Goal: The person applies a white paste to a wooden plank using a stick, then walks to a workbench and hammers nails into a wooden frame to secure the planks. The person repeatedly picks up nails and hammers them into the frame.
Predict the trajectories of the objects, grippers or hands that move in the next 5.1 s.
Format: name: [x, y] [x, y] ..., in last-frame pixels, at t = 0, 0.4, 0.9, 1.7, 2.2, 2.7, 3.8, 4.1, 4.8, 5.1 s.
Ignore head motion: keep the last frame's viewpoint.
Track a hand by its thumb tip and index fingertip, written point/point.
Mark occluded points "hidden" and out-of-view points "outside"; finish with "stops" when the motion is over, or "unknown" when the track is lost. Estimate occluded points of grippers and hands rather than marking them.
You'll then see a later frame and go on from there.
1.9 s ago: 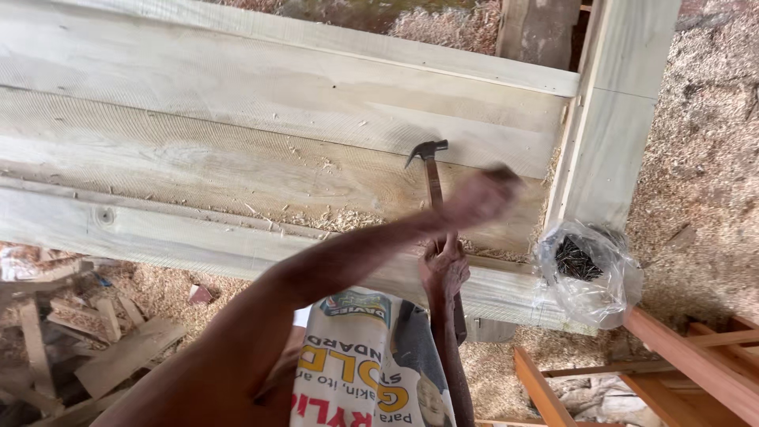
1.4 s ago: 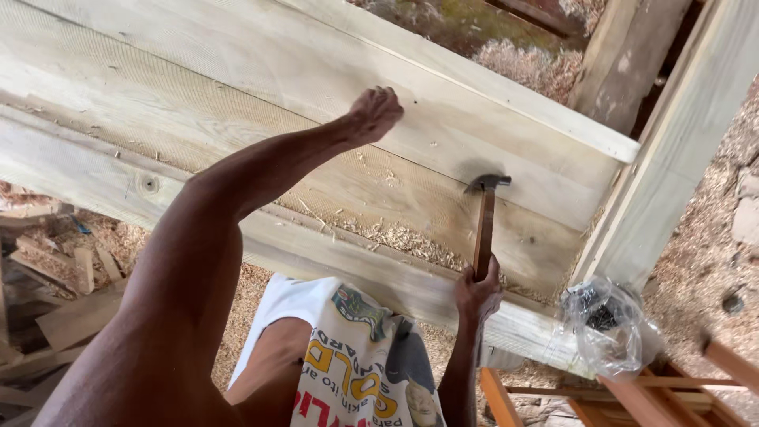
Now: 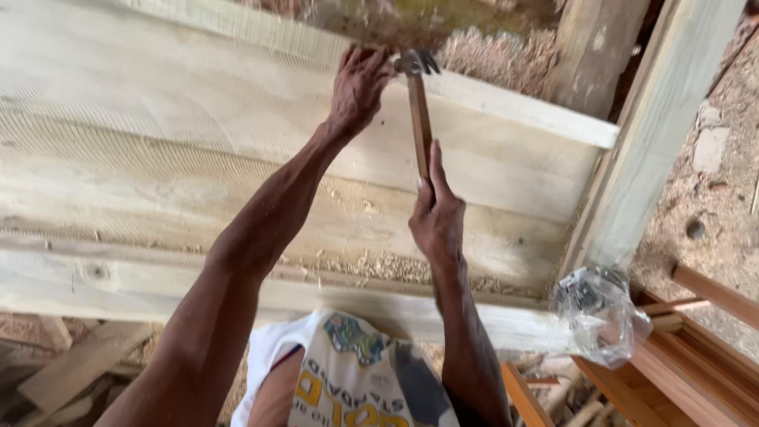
claw hammer with wooden handle: [421, 130] [449, 124] [443, 130] [468, 264] [472, 286] [436, 337] [454, 268] [418, 263] [393, 237] [365, 202]
left hand: [391, 66]/[396, 42] [369, 12]/[352, 30] [364, 17]/[347, 26] [556, 230]/[566, 235] [577, 302]/[580, 290] [590, 319]/[595, 318] [269, 187]/[269, 188] [255, 194]/[270, 189] [263, 52]/[271, 51] [283, 25]/[284, 26]
right hand: [428, 177]/[446, 140] [434, 173]/[461, 142] [430, 172]/[457, 140] [462, 275]/[483, 262] [464, 301]/[464, 297] [463, 290]/[453, 286] [446, 295]/[455, 290] [398, 280]/[398, 292] [373, 256]/[371, 268] [355, 220]/[359, 214]

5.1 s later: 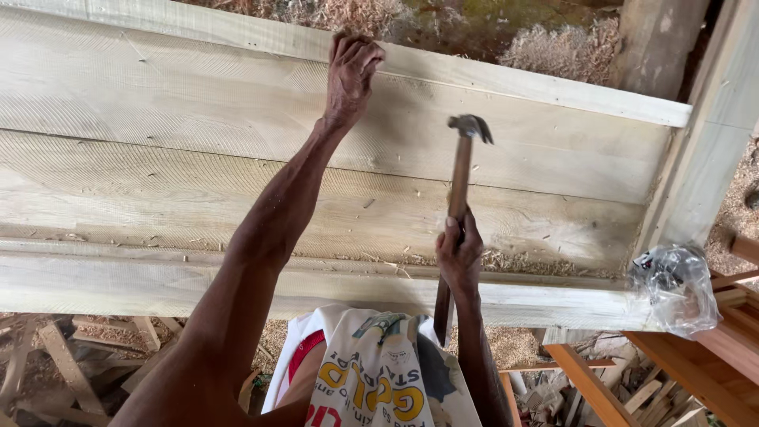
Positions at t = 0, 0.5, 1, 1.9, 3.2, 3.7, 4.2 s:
claw hammer with wooden handle: [458, 199] [417, 124] [413, 119] [423, 143] hidden hidden hidden
left hand: [378, 54]/[380, 54] [375, 61]/[354, 24] [356, 3]/[357, 7] [357, 41]/[353, 44] [544, 335]/[540, 325] unknown
right hand: [452, 217]/[452, 211] [412, 156]/[427, 119] [412, 160]/[427, 123] [427, 193]/[441, 157] outside outside outside

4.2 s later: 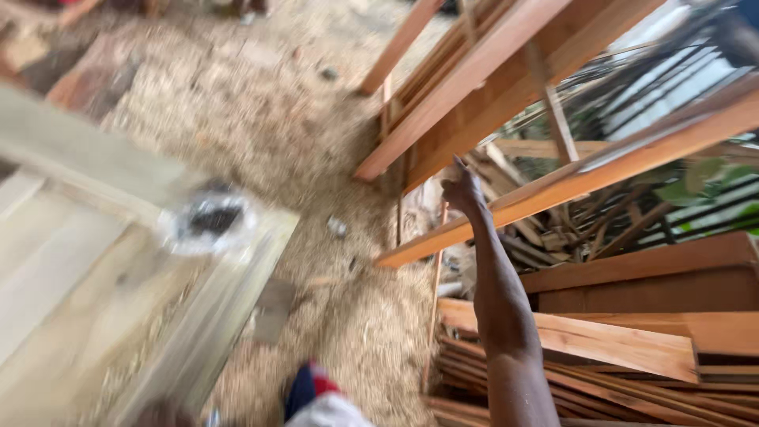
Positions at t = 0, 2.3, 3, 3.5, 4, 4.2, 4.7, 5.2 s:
clear plastic bag of nails: [210, 221] outside outside stops
left hand: [177, 411]/[164, 398] outside unknown
right hand: [443, 183]/[449, 160] outside outside outside outside outside outside outside

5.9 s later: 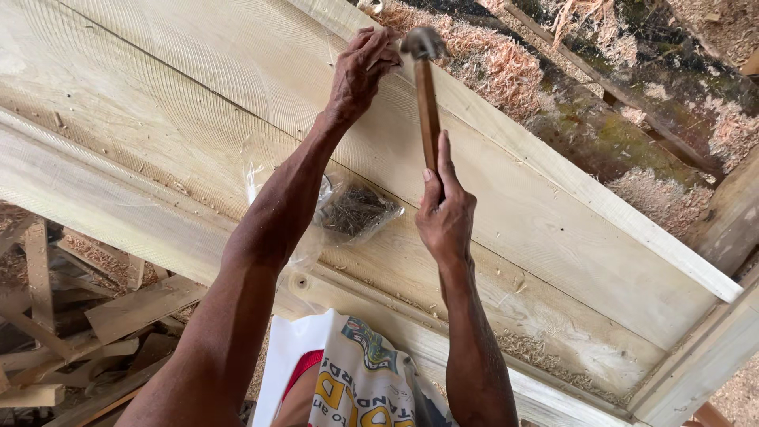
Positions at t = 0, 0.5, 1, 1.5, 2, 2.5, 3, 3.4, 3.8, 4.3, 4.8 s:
claw hammer with wooden handle: [429, 121] [427, 127] [456, 136] [446, 145] [410, 142] [368, 207] [274, 157] [221, 120] [235, 135] [172, 104] outside
clear plastic bag of nails: [338, 211] [338, 211] [338, 211] [328, 203] [342, 194] [300, 222] [241, 195] stops
left hand: [391, 56]/[397, 32] [365, 73]/[373, 55] [295, 237]/[298, 236] [310, 201]/[311, 211] [328, 194]/[333, 184] [252, 203]/[265, 191] [66, 60]/[72, 61] [87, 49]/[92, 46] outside outside outside
right hand: [430, 169]/[447, 130] [425, 174]/[445, 137] [455, 168]/[480, 138] [438, 182]/[455, 147] [407, 184]/[428, 150] [350, 230]/[356, 224] [252, 181]/[265, 192] [210, 149]/[232, 147] [227, 153]/[249, 154] [157, 130]/[185, 140] outside

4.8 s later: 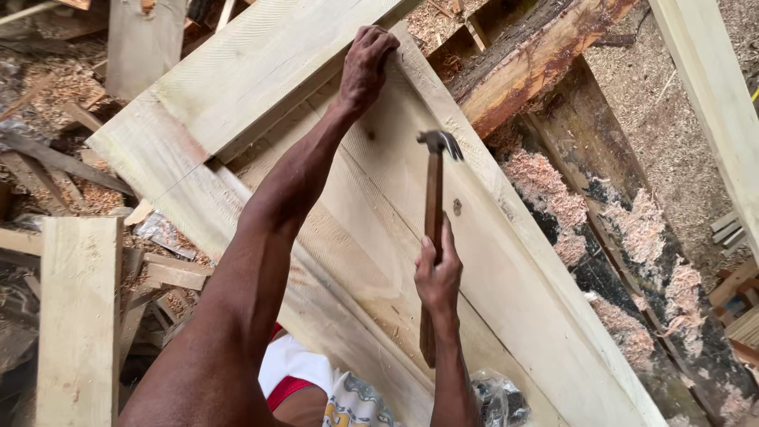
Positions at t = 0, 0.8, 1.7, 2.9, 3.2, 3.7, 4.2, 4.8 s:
claw hammer with wooden handle: [434, 219] [427, 111] [444, 145] [449, 91] [440, 84] [436, 110] [490, 357] outside
left hand: [396, 47]/[398, 47] [391, 48]/[389, 14] [467, 117]/[462, 108] [471, 108]/[468, 92] [462, 114]/[457, 108] [464, 102]/[478, 83] [444, 211]/[447, 195] [483, 421]/[494, 422]
right hand: [430, 240]/[446, 215] [426, 148]/[447, 113] [437, 168]/[457, 141] [442, 126]/[461, 89] [439, 135]/[456, 94] [438, 147]/[456, 107] [475, 369]/[484, 362] outside

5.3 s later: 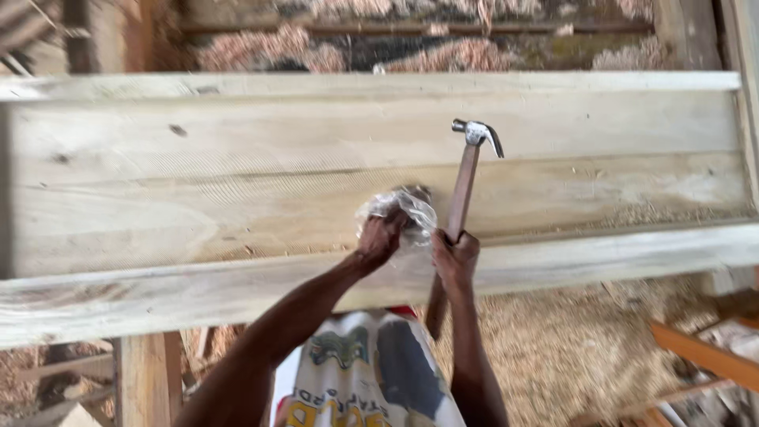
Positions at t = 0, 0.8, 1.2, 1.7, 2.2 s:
claw hammer with wooden handle: [459, 208] [413, 217] [338, 178] [264, 121] [191, 114]
left hand: [394, 228]/[404, 212] [320, 191]/[336, 191] [221, 204]/[223, 197] [150, 124]/[148, 119] [79, 115]/[80, 108]
right hand: [432, 229]/[433, 235] [390, 244]/[397, 249] [324, 196]/[333, 196] [272, 139]/[270, 110] [203, 134]/[197, 104]

